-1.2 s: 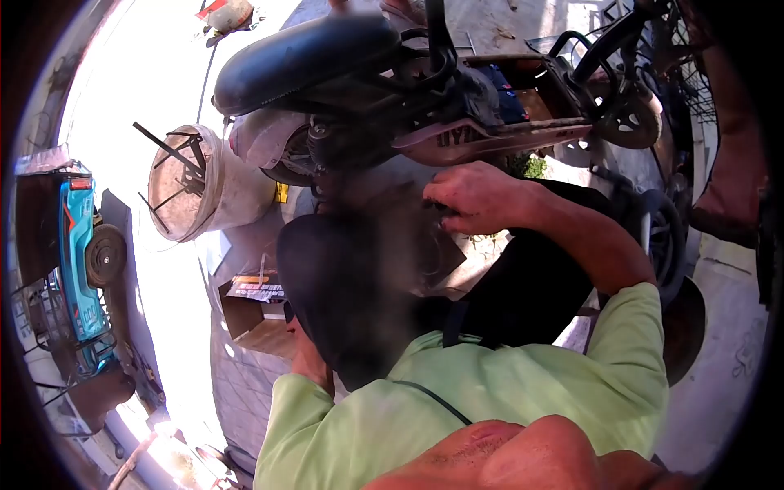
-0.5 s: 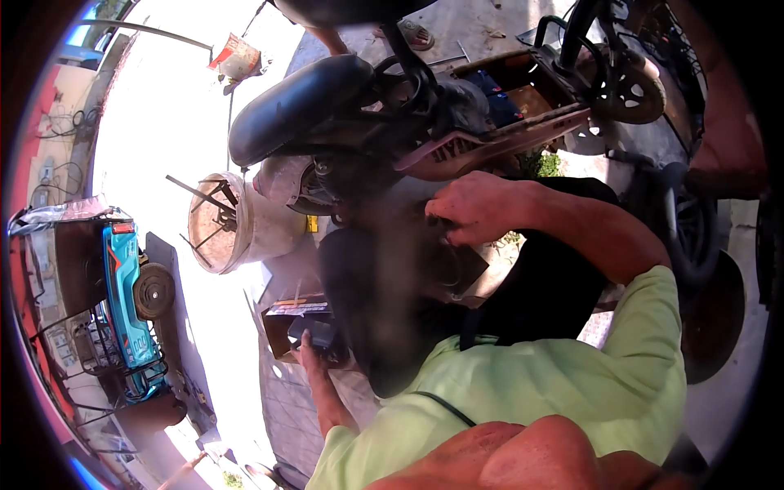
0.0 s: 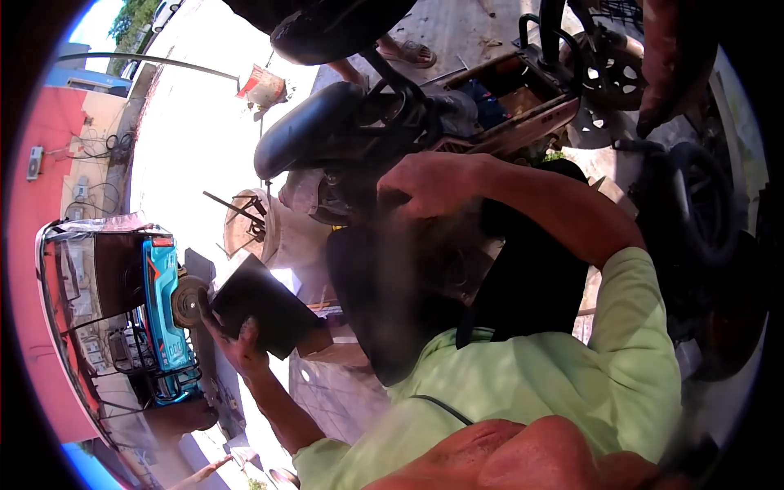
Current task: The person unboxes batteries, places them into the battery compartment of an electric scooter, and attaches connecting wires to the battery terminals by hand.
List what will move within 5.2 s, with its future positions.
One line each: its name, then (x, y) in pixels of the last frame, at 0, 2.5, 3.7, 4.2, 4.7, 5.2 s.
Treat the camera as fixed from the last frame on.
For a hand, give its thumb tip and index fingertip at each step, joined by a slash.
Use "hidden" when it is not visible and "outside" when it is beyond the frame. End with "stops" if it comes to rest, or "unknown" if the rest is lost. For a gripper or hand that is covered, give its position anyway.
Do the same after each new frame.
black lead-acid battery: (261, 306) (516, 94) (512, 75) (511, 76) (515, 80) (508, 73)
left hand: (247, 324)/(208, 289) (518, 81)/(512, 52) (519, 88)/(512, 58) (518, 93)/(512, 61) (523, 99)/(517, 66) (507, 93)/(507, 67)
right hand: (397, 219)/(391, 201) (538, 88)/(539, 82) stops

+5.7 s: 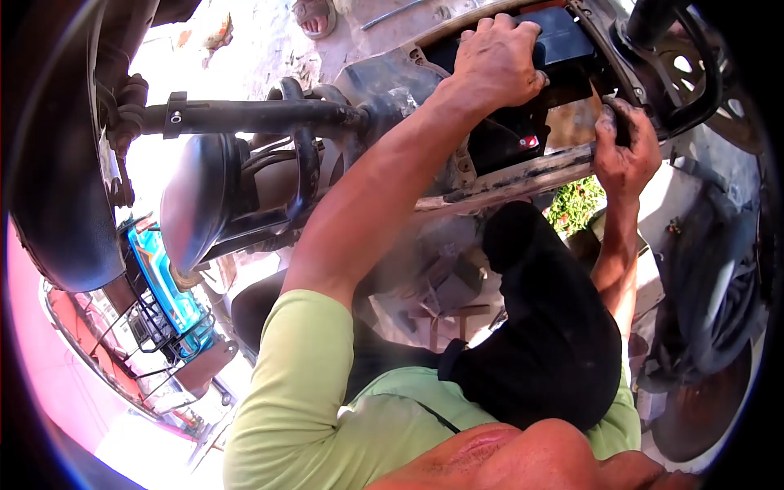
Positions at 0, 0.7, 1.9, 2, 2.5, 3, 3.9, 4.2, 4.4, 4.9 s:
black lead-acid battery: (551, 40) (534, 37) stops
left hand: (536, 76)/(532, 33) (516, 151)/(523, 137) (517, 151)/(522, 133) (517, 151)/(523, 136) (513, 149)/(522, 133) (514, 151)/(523, 136) (210, 344)/(200, 328) (272, 342)/(271, 336) (308, 335)/(296, 335) (349, 324)/(340, 316)
right hand: (606, 115)/(611, 99) (604, 114)/(611, 101) (603, 116)/(611, 102) (603, 116)/(610, 102) (604, 117)/(610, 103) (603, 115)/(609, 102) (599, 104)/(605, 85) (562, 121)/(557, 109) (452, 225)/(453, 175) (305, 384)/(295, 314)

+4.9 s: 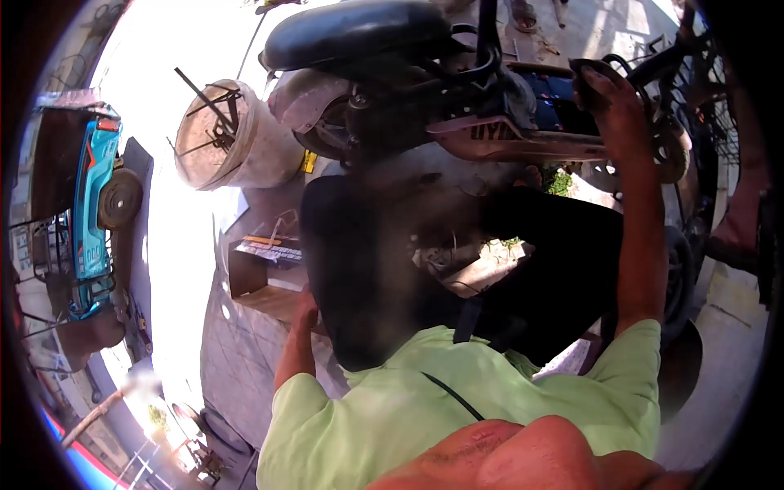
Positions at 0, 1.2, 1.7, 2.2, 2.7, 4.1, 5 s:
black lead-acid battery: hidden hidden hidden (259, 283) (230, 297) (585, 102) (577, 129)
cardboard battery box: (267, 279) (265, 276) (261, 279) (259, 280) (255, 306) stops
left hand: (318, 289)/(303, 282) (279, 255)/(270, 250) (265, 253)/(259, 264) (261, 291)/(237, 282) (238, 346)/(202, 294) (599, 97)/(591, 65) (590, 128)/(599, 95)
right hand: (593, 78)/(577, 68) (554, 76)/(549, 72) (539, 76)/(533, 69) (582, 80)/(572, 73) (615, 78)/(601, 66) (616, 129)/(617, 124) (614, 134)/(616, 127)

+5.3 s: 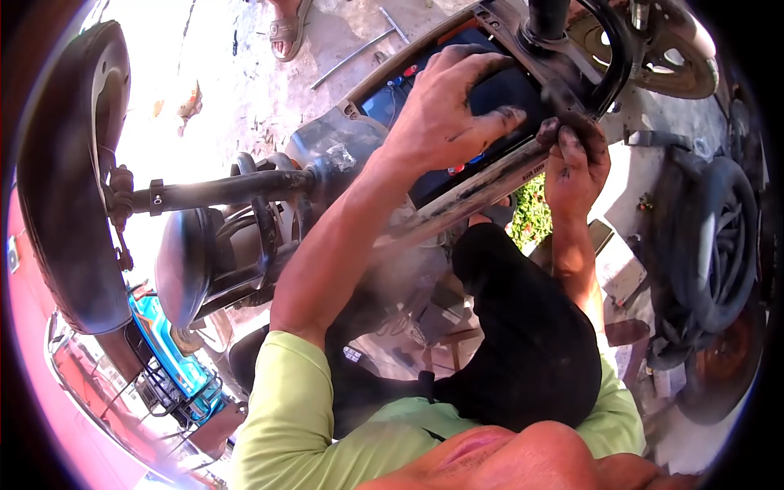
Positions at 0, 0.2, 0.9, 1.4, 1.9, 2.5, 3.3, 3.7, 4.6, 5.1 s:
black lead-acid battery: (502, 104) (485, 114) stops
cardboard battery box: (293, 422) (293, 422) (293, 422) (293, 422) (293, 422) (293, 422) (305, 385) (287, 393) (251, 381) (251, 381)
left hand: (501, 111)/(487, 56) (405, 144)/(397, 108) (368, 208)/(365, 190) (369, 232)/(363, 211) (341, 340)/(337, 321) (315, 482)/(303, 482) (326, 379)/(321, 376) (268, 390)/(265, 388) (307, 399)/(296, 378) (312, 403)/(303, 384)
right hand: (563, 134)/(562, 113) (558, 140)/(555, 119) (496, 116)/(497, 101) (476, 113)/(485, 98) (360, 337)/(349, 301) (348, 381)/(336, 352) (374, 344)/(363, 314) (372, 378)/(364, 356) (406, 276)/(407, 265) (409, 271)/(409, 266)

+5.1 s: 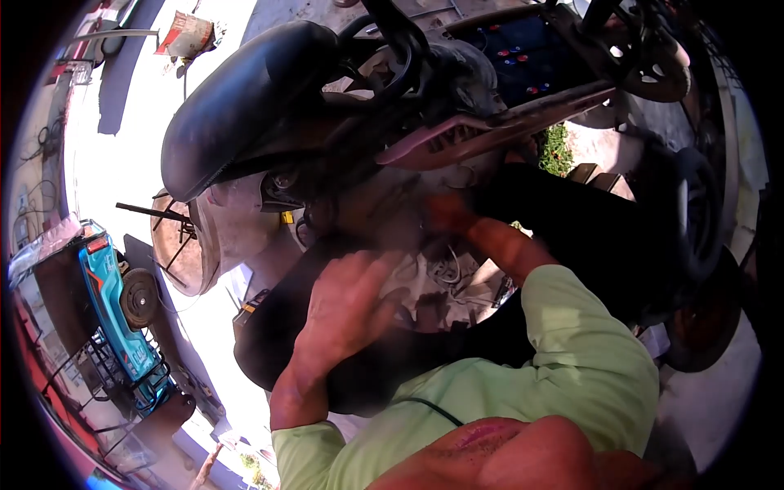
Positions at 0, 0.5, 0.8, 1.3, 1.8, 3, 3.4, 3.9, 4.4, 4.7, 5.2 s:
short connecting wire: hidden hidden hidden hidden hidden (448, 216) (450, 251) (462, 265) (471, 258) (481, 253) (473, 251)
small terminal screws: hidden hidden (532, 225) hidden hidden hidden hidden (644, 106) (645, 109) (627, 131) (632, 123)
left hand: (390, 300)/(397, 256) (418, 315)/(429, 275) (403, 289)/(400, 250) (401, 244)/(393, 222) (435, 201)/(429, 192) (451, 210)/(443, 200) (426, 251)/(433, 216) (449, 265)/(464, 237) (453, 264)/(472, 234) (463, 264)/(477, 228) (462, 256)/(473, 225)
right hand: (431, 215)/(430, 212) (475, 245)/(471, 231) (532, 228)/(520, 210) (566, 191)/(546, 163) (627, 162)/(622, 119) (656, 126)/(656, 92) (660, 123)/(650, 89) (659, 119)/(644, 87) (657, 124)/(646, 93) (637, 140)/(632, 111) (642, 136)/(636, 103)

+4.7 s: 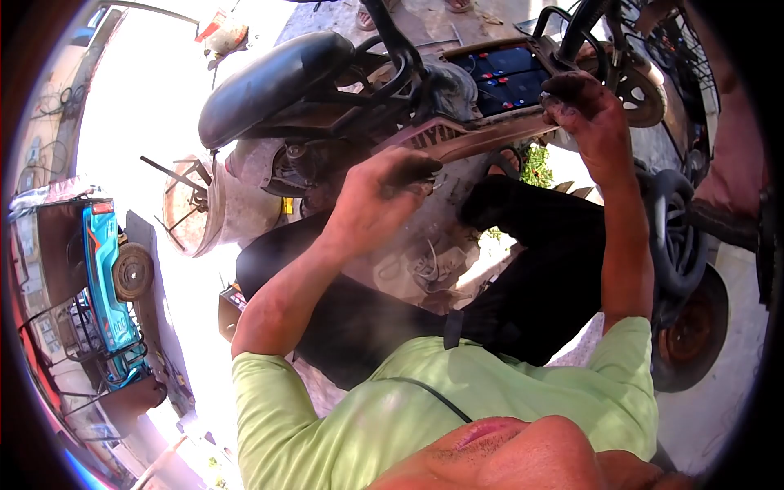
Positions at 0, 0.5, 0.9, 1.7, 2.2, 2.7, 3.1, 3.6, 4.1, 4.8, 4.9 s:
short connecting wire: (432, 185) (428, 185) (429, 185) (426, 188) (425, 190) (422, 190) (422, 192) (411, 194) stops
small terminal screws: (545, 97) (549, 91) (555, 90) (555, 89) (556, 89) (555, 88) (572, 81) (513, 96) hidden hidden hidden
right hand: (554, 102)/(548, 82) (558, 98)/(552, 77) (563, 97)/(556, 77) (562, 97)/(556, 78) (564, 95)/(556, 78) (564, 93)/(555, 78) (583, 79)/(567, 72) (512, 96)/(516, 93) (506, 103)/(512, 97) stops

